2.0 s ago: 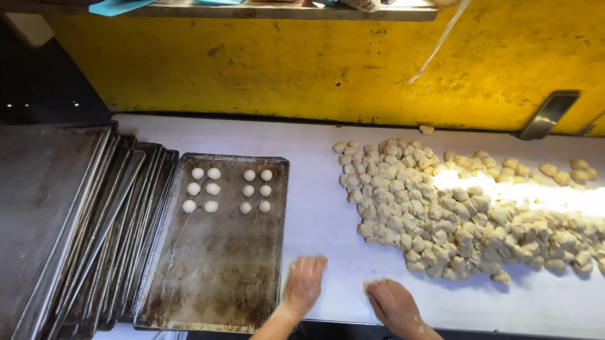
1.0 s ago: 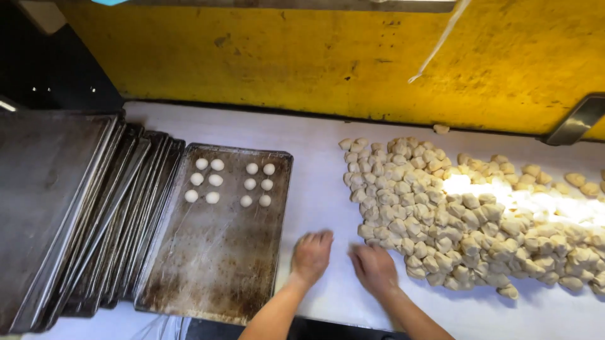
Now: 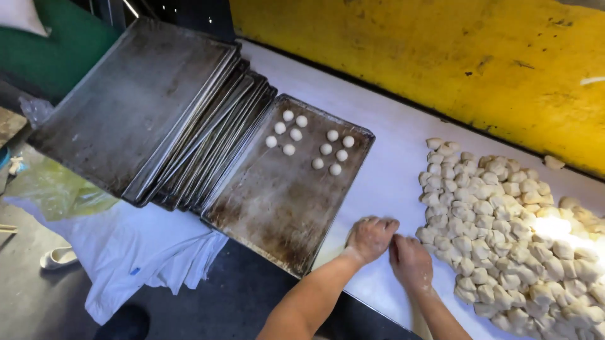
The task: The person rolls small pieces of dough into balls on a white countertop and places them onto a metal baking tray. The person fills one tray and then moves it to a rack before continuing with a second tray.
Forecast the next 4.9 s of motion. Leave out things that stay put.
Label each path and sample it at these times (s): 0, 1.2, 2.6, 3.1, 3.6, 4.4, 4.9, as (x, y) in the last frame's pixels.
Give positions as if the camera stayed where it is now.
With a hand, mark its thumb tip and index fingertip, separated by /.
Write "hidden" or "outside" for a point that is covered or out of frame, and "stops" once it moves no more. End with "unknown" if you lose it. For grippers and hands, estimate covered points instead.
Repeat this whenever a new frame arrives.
left hand: (388, 230)/(392, 225) (262, 176)/(261, 166) (360, 267)/(369, 268) (370, 249)/(378, 243) (374, 243)/(386, 234) (378, 261)/(382, 256) (366, 255)/(370, 257)
right hand: (395, 244)/(396, 247) (268, 192)/(273, 174) (406, 308)/(416, 315) (413, 282)/(414, 292) (413, 285)/(414, 291) (407, 299)/(409, 291) (419, 305)/(422, 303)

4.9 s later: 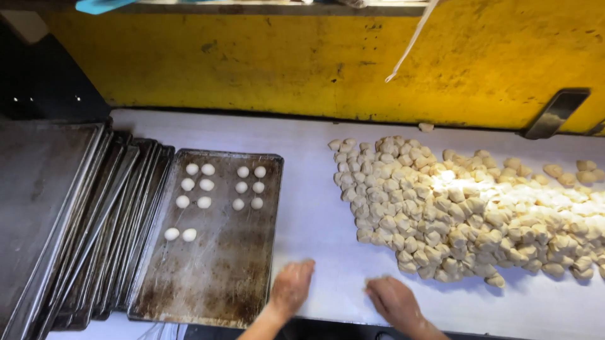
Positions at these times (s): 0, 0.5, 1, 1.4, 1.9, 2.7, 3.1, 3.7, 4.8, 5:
small dough ball: hidden hidden hidden (176, 273) (168, 248) (162, 258) stops
small dough ball: hidden hidden hidden (244, 292) (183, 253) (183, 259) stops
left hand: (309, 267)/(313, 267) (308, 264)/(310, 259) (322, 281)/(325, 268) (183, 277)/(174, 265) (172, 254)/(166, 243) (317, 262)/(320, 253) (346, 200)/(341, 196) (316, 258)/(308, 261) (320, 270)/(319, 263) (314, 257)/(314, 250)
right hand: (368, 291)/(371, 288) (372, 292)/(372, 288) (358, 292)/(352, 277) (249, 297)/(239, 286) (190, 261)/(183, 248) (366, 206)/(366, 223) (362, 271)/(358, 261) (334, 264)/(341, 262) (344, 285)/(344, 278) (356, 277)/(356, 274)

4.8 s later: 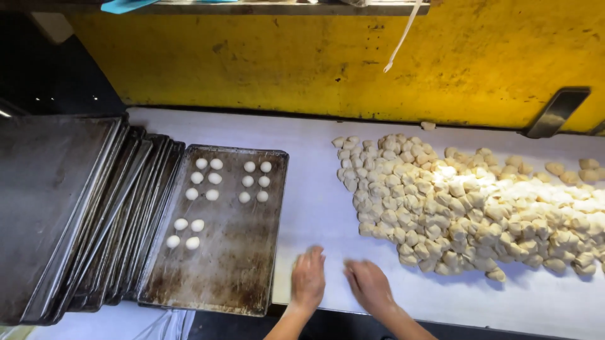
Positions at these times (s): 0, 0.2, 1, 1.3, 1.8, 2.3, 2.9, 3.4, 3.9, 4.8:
small dough ball: hidden hidden hidden hidden hidden (202, 273) (173, 261) (173, 261) (173, 261) (170, 266)
small dough ball: hidden hidden hidden hidden hidden (266, 282) (188, 264) (187, 264) (190, 266) (190, 268)
left hand: (323, 257)/(323, 251) (318, 245)/(318, 238) (317, 265)/(317, 258) (330, 243)/(325, 242) (335, 235)/(329, 237) (201, 281)/(197, 264) (173, 269)/(167, 254) (179, 249)/(177, 236) (175, 266)/(168, 254) (357, 246)/(355, 244)
right hand: (346, 272)/(347, 265) (358, 264)/(358, 261) (360, 289)/(361, 277) (338, 258)/(340, 252) (343, 247)/(341, 245) (269, 290)/(261, 275) (189, 268)/(187, 252) (195, 252)/(187, 240) (194, 275)/(185, 260) (388, 229)/(392, 223)

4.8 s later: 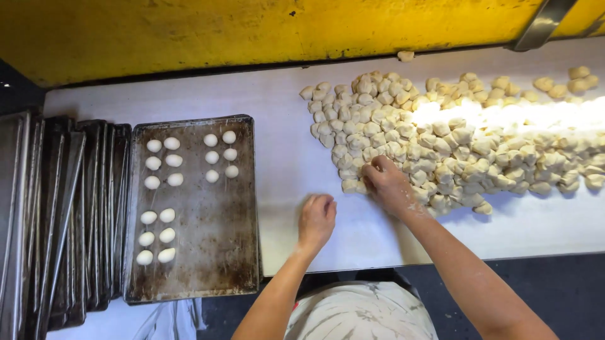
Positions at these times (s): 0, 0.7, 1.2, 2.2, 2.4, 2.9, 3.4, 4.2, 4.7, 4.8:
small dough ball: (351, 186) (346, 191) hidden hidden hidden hidden hidden hidden (211, 210) (213, 208)
small dough ball: hidden (373, 213) hidden hidden hidden hidden (336, 217) (266, 214) (225, 212) (225, 208)
left hand: (334, 203)/(332, 201) (355, 198)/(343, 187) (310, 225)/(299, 225) (311, 191)/(309, 183) (307, 232)/(309, 226) (291, 233)/(295, 227) (295, 220)/(299, 210) (311, 222)/(306, 218) (214, 216)/(211, 203) (217, 217)/(213, 203)
right hand: (365, 179)/(368, 173) (371, 216)/(373, 213) (342, 238)/(352, 240) (324, 208)/(326, 208) (345, 238)/(345, 237) (352, 241)/(353, 239) (338, 225)/(339, 219) (332, 238)/(331, 231) (231, 218)/(222, 206) (229, 214)/(223, 202)

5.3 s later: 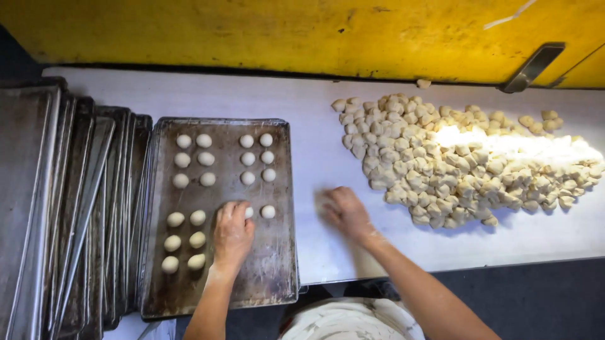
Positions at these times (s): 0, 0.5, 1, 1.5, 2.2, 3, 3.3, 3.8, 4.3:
small dough ball: hidden (359, 141) (379, 226) hidden hidden hidden hidden hidden hidden
left hand: (246, 222)/(248, 205) (330, 194)/(329, 182) (367, 145)/(362, 138) (350, 206)/(345, 204) (341, 229)/(340, 226) (346, 234)/(345, 227) (350, 211)/(347, 209) (352, 236)/(350, 231) (354, 235)/(351, 230)
right hand: (324, 207)/(324, 193) (374, 153)/(359, 154) (375, 241)/(377, 226) (352, 210)/(357, 211) (383, 247)/(386, 249) (378, 251)/(377, 239) (360, 228)/(361, 223) (374, 251)/(371, 240) (366, 243)/(367, 238)

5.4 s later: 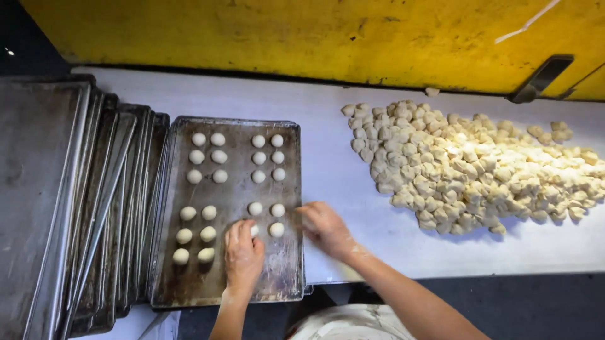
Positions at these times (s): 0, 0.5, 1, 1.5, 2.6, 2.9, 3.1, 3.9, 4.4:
small dough ball: hidden hidden (400, 231) hidden hidden (398, 246) hidden hidden hidden
left hand: (253, 242)/(254, 223) (329, 202)/(326, 190) (357, 176)/(355, 176) (356, 241)/(353, 243) (347, 214)/(344, 206) (339, 243)/(343, 238) (356, 213)/(354, 209) (359, 217)/(355, 216) (352, 212)/(356, 209)
right hand: (305, 225)/(298, 209) (357, 159)/(356, 158) (397, 235)/(397, 225) (377, 256)/(379, 256) (372, 222)/(371, 221) (398, 255)/(399, 254) (366, 218)/(367, 217) (370, 222)/(374, 222) (370, 216)/(371, 221)

